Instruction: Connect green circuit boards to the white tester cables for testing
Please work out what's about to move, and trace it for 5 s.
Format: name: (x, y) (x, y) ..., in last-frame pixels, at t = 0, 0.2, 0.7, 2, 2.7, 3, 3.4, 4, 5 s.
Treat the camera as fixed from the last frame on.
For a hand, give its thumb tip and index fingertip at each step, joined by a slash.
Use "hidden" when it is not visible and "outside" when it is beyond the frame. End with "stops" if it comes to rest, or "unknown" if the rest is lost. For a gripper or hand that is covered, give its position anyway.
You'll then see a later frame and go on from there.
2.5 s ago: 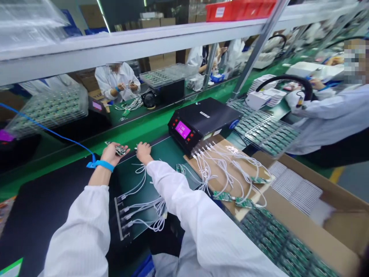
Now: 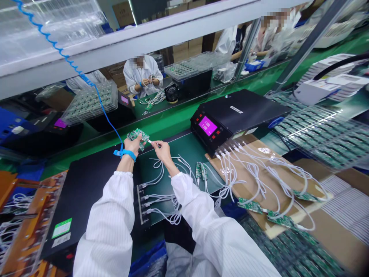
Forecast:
bunch of green circuit boards: (137, 138) (138, 134) (149, 138) (151, 138) (150, 138) (148, 139) (141, 142) (143, 142) (146, 144)
white tester cable: (158, 164) (159, 164) (163, 164) (163, 163) (164, 162) (165, 160) (162, 160) (161, 161) (164, 162)
white tester cable: hidden hidden hidden hidden hidden hidden hidden (189, 180) (189, 170)
left hand: (143, 133)/(140, 135) (144, 131)/(141, 134) (156, 138)/(154, 137) (157, 140)/(158, 138) (156, 139)/(156, 139) (155, 141)/(153, 140) (145, 145)/(142, 142) (150, 134)/(146, 137) (151, 142)/(151, 138)
right hand: (151, 142)/(150, 144) (156, 142)/(156, 141) (157, 140)/(156, 140) (159, 136)/(157, 136) (159, 136)/(156, 137) (160, 140)/(157, 136) (154, 141)/(152, 140) (167, 161)/(166, 156) (181, 159)/(179, 156)

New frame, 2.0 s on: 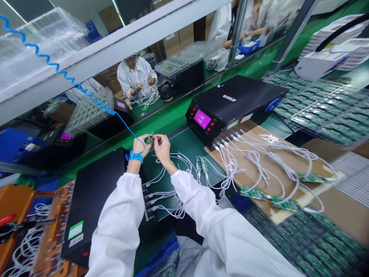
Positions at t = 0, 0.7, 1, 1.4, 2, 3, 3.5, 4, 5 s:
bunch of green circuit boards: (148, 139) (147, 139) (145, 140) (139, 144) (141, 144) (144, 145) stops
white tester cable: hidden hidden hidden hidden (190, 175) (190, 165) (190, 166) stops
left hand: (154, 140)/(154, 138) (152, 139)/(153, 140) (152, 141)/(150, 141) (144, 146)/(140, 144) (146, 135)/(143, 139) (148, 143)/(148, 139) stops
right hand: (155, 136)/(153, 137) (155, 136)/(153, 137) (157, 139)/(154, 136) (152, 141)/(150, 141) (167, 159)/(166, 154) (181, 156)/(178, 153) (181, 155)/(178, 153) (181, 160)/(182, 154) (183, 162)/(182, 156)

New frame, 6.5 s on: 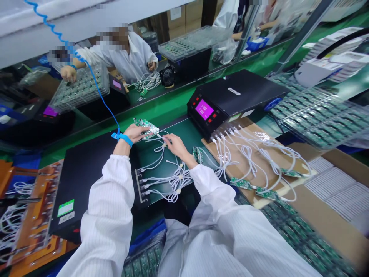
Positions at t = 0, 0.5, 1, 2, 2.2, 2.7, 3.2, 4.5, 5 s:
white tester cable: (179, 162) (179, 162) (179, 161) (179, 162) (180, 162) (180, 151) (179, 148) (177, 147) (174, 150)
left hand: (153, 128)/(147, 125) (151, 125)/(145, 123) (153, 124)/(148, 122) (155, 125)/(148, 125) (154, 123)/(149, 123) (158, 125)/(151, 125) (158, 123)/(151, 124) (155, 124)/(152, 125) (154, 126)/(147, 126)
right hand: (164, 138)/(162, 139) (165, 136)/(162, 140) (163, 137)/(161, 141) (160, 133)/(159, 137) (161, 130)/(158, 132) (159, 125)/(156, 121) (155, 122)/(154, 123) (155, 123)/(153, 123) (156, 129)/(154, 128)

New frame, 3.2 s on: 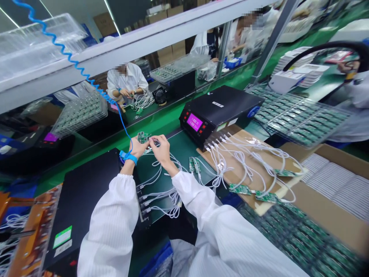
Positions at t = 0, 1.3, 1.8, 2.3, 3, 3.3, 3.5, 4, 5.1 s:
bunch of green circuit boards: (143, 138) (144, 138) (139, 140) (127, 140) (133, 142) (140, 145) (140, 146) (148, 149) (150, 149)
green circuit board: hidden hidden (144, 144) (144, 153) (143, 152) (143, 152) hidden hidden hidden
white tester cable: (175, 160) (173, 160) (171, 162) (173, 154) (170, 152) (170, 152) (170, 152) (170, 152) hidden
left hand: (154, 139)/(147, 141) (151, 140)/(148, 142) (150, 142)/(144, 142) (135, 137)/(133, 138) (142, 141)/(137, 141) (147, 146)/(142, 144) (147, 145)/(143, 143) (156, 150)/(152, 148) (157, 150)/(153, 148)
right hand: (150, 139)/(149, 139) (150, 139)/(149, 140) (153, 144)/(150, 143) (151, 154)/(149, 154) (178, 163)/(174, 162) (175, 165)/(173, 162) (174, 166)/(171, 163) (160, 163)/(161, 164) (165, 155)/(164, 159)

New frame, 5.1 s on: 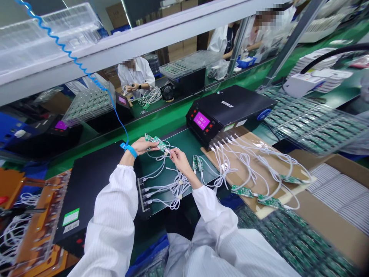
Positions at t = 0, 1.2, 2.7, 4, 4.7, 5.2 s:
bunch of green circuit boards: (156, 143) (155, 141) (154, 145) (152, 164) (154, 166) (153, 172)
white tester cable: (179, 173) (179, 173) (179, 176) (185, 175) (191, 173) (193, 176)
left hand: (162, 145)/(159, 142) (162, 143)/(158, 142) (160, 145)/(157, 144) (160, 159)/(153, 159) (160, 161)/(155, 162) (160, 166)/(157, 163)
right hand: (170, 150)/(169, 154) (168, 149)/(168, 150) (168, 150)/(165, 152) (173, 163)/(175, 162) (165, 169)/(161, 168) (166, 168)/(160, 166)

